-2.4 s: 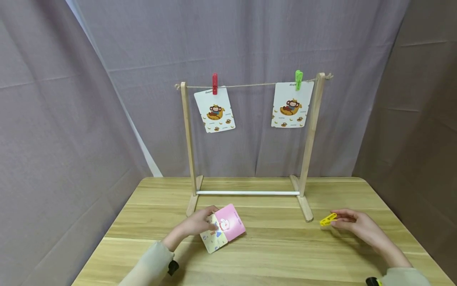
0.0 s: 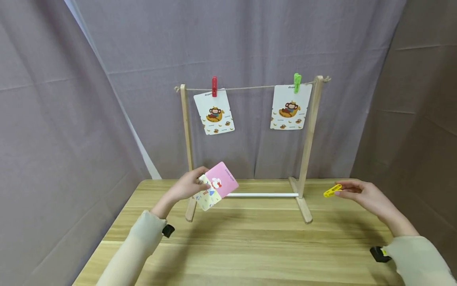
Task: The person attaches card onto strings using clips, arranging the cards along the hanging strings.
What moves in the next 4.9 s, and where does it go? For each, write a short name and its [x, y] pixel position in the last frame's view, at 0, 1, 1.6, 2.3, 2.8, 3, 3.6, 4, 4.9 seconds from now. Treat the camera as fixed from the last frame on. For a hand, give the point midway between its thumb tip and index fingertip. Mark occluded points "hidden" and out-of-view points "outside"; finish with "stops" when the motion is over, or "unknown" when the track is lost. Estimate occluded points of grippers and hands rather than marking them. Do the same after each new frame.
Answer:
pink and yellow cartoon card: [214, 187] [203, 160] [201, 149] [215, 140] [225, 132] [230, 129] [244, 117] [249, 110] [253, 111]
yellow plastic clothespin: [333, 191] [340, 165] [340, 147] [333, 145] [334, 145] [334, 146] [334, 148] [335, 149] [337, 151]
left hand: [219, 181] [206, 155] [203, 144] [218, 137] [227, 130] [231, 127] [245, 117] [250, 112] [255, 114]
right hand: [342, 187] [349, 162] [350, 144] [343, 141] [345, 142] [345, 142] [344, 144] [346, 145] [348, 148]

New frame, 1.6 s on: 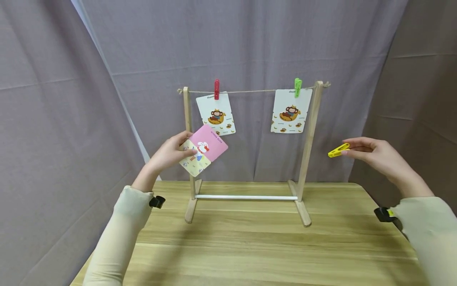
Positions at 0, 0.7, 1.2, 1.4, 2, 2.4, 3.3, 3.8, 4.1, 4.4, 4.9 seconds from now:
pink and yellow cartoon card: [202, 150] [216, 142] [227, 134] [232, 131] [246, 120] [250, 112] [254, 114] [250, 115] stops
yellow plastic clothespin: [338, 150] [333, 149] [333, 149] [333, 149] [333, 151] [334, 152] [336, 155] [335, 153] [335, 150] [338, 138] [347, 109]
left hand: [205, 146] [219, 139] [229, 132] [233, 129] [246, 119] [251, 115] [256, 117] [252, 116] stops
right hand: [349, 147] [342, 145] [344, 146] [344, 146] [343, 147] [344, 149] [347, 152] [346, 151] [345, 146] [347, 134] [357, 105]

